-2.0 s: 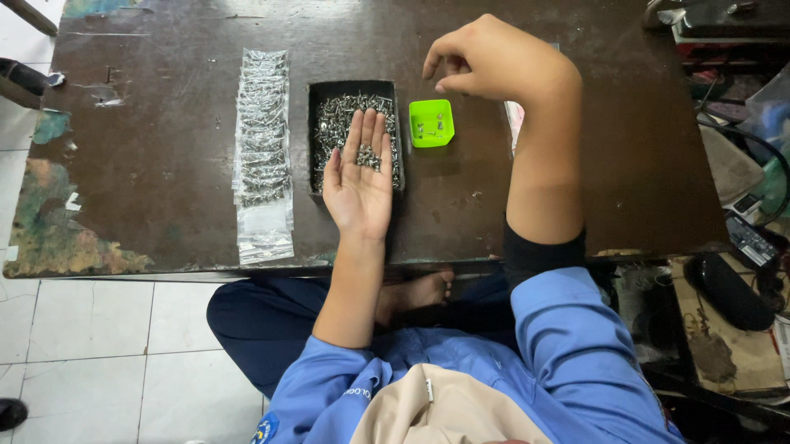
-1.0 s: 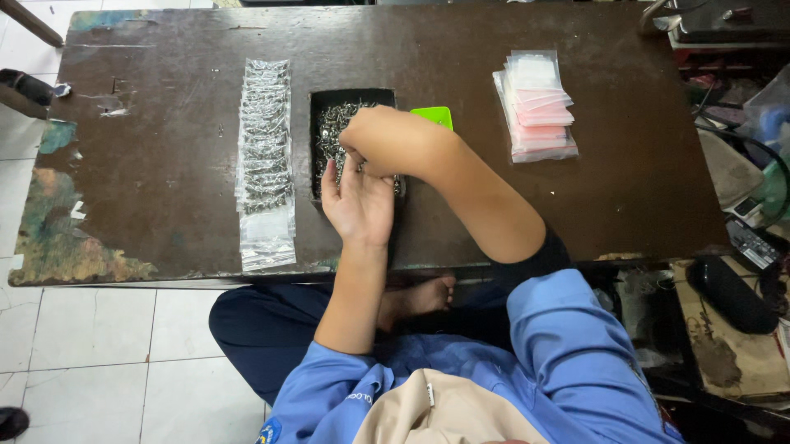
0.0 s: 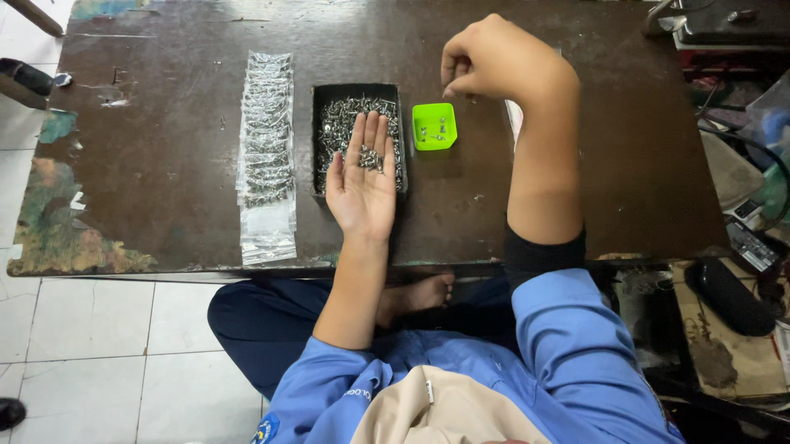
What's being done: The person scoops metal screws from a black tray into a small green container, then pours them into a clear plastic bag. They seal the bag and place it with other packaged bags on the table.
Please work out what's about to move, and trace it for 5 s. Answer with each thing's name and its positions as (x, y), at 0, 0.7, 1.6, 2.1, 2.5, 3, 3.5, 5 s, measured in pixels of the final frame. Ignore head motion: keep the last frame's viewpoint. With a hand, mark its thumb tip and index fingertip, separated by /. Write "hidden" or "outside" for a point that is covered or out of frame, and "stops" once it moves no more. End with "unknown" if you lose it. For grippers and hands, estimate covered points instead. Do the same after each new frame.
left hand: (340, 152)/(362, 118) (340, 151)/(360, 117) (326, 162)/(340, 135) (333, 157)/(345, 132) (337, 154)/(353, 128) (338, 153)/(356, 115) stops
right hand: (451, 96)/(455, 93) (455, 81)/(445, 76) (375, 171)/(355, 151) (367, 158)/(365, 151) (370, 138)/(356, 148) (458, 76)/(440, 79) (466, 73)/(446, 81) (449, 79)/(442, 80)

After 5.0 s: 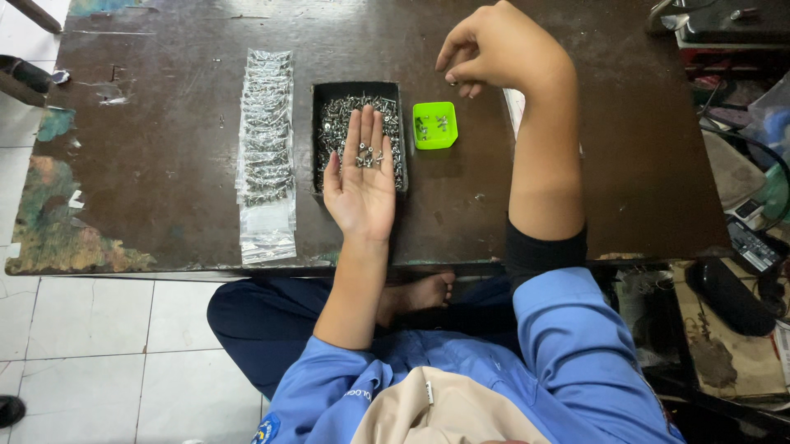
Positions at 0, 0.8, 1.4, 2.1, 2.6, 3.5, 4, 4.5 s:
handful of small metal screws: (367, 157) hidden hidden (347, 163) (348, 163) (348, 163) (348, 162) hidden
left hand: (337, 152)/(356, 114) (297, 171)/(309, 138) (312, 158)/(331, 125) (318, 162)/(331, 122) (317, 163)/(331, 122) (317, 163)/(332, 122) (318, 163)/(329, 121) (282, 195)/(291, 140)
right hand: (450, 78)/(443, 78) (329, 174)/(314, 158) (344, 151)/(338, 149) (447, 87)/(432, 79) (452, 88)/(437, 75) (450, 89)/(436, 70) (434, 85)/(439, 63) (328, 178)/(302, 153)

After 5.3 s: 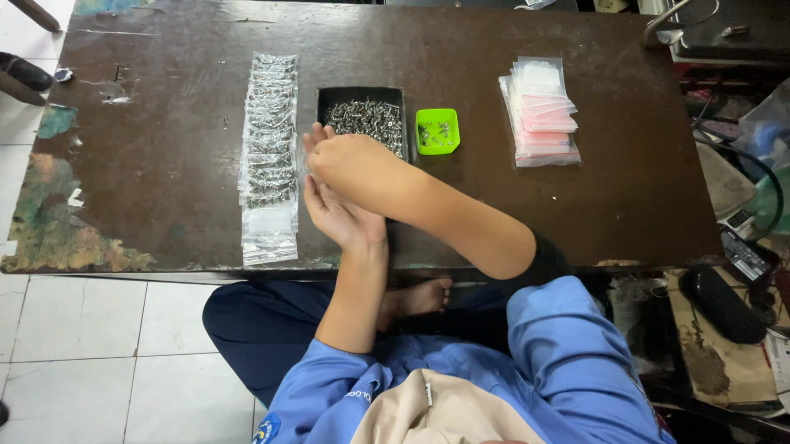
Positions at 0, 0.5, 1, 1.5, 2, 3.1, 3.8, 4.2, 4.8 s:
left hand: (296, 167)/(308, 141) (315, 160)/(325, 134) (336, 161)/(348, 132) (341, 157)/(350, 129) (340, 158)/(355, 135) (338, 158)/(355, 122) (348, 155)/(367, 120) (347, 156)/(364, 121) (338, 162)/(361, 126)
right hand: (331, 171)/(315, 152) (350, 169)/(342, 148) (368, 162)/(372, 150) (371, 153)/(364, 147) (362, 154)/(361, 154) (365, 153)/(359, 141) (444, 88)/(443, 86) (451, 108)/(437, 91) (383, 162)/(372, 159)

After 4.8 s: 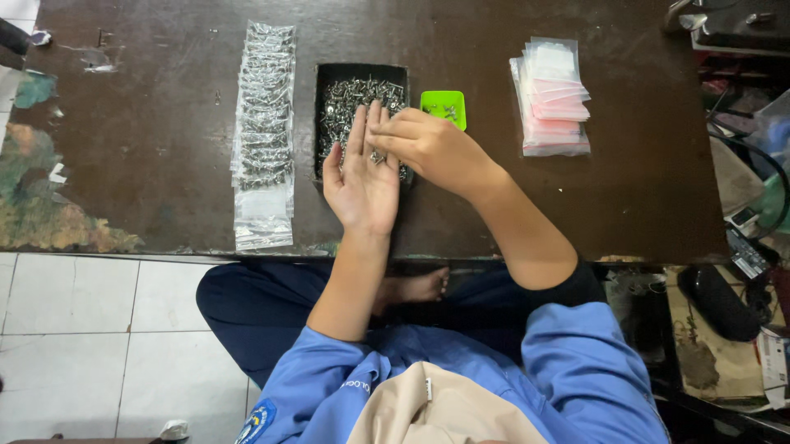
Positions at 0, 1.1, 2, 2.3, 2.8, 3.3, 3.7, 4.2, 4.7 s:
left hand: (337, 146)/(363, 107) (343, 143)/(367, 106) (327, 152)/(349, 112) (321, 154)/(349, 112) (347, 143)/(368, 104) (343, 143)/(364, 105) stops
right hand: (386, 149)/(374, 144) (451, 95)/(439, 74) (370, 169)/(350, 158) (379, 173)/(363, 172) (377, 150)/(368, 149) (441, 87)/(436, 70) (448, 88)/(442, 76) (449, 86)/(442, 76) (387, 140)/(383, 132)

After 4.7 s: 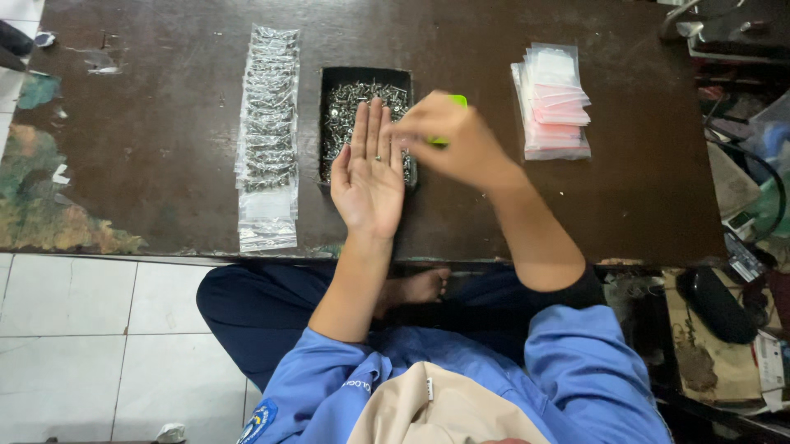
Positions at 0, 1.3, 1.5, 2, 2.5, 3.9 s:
left hand: (346, 147)/(363, 105) (316, 166)/(316, 129) (329, 155)/(331, 114) (332, 150)/(334, 110) (333, 145)/(344, 109) (343, 143)/(347, 108)
right hand: (395, 142)/(390, 134) (365, 135)/(363, 136) (380, 113)/(370, 116) (381, 110)/(372, 109) (358, 165)/(354, 158) (452, 109)/(454, 114)

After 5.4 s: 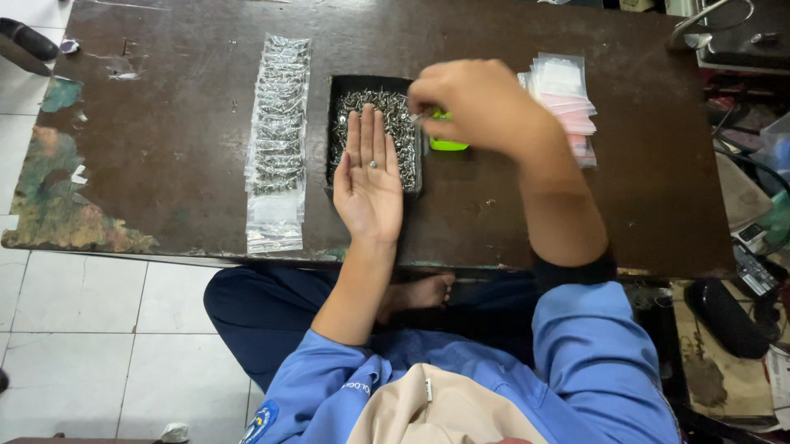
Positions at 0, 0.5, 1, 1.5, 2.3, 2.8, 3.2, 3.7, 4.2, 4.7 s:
left hand: (348, 153)/(354, 114) (348, 154)/(354, 115) (344, 156)/(350, 115) (327, 188)/(315, 135) (387, 209)/(378, 173) (385, 209)/(377, 175) (384, 210)/(376, 178) (383, 211)/(375, 179) stops
right hand: (431, 120)/(426, 118) (478, 92)/(476, 101) (385, 167)/(378, 155) (456, 125)/(464, 112) (394, 137)/(385, 140) (389, 133)/(382, 133) (454, 113)/(448, 106) (456, 110)/(450, 85) (453, 113)/(446, 94) (454, 103)/(453, 79)

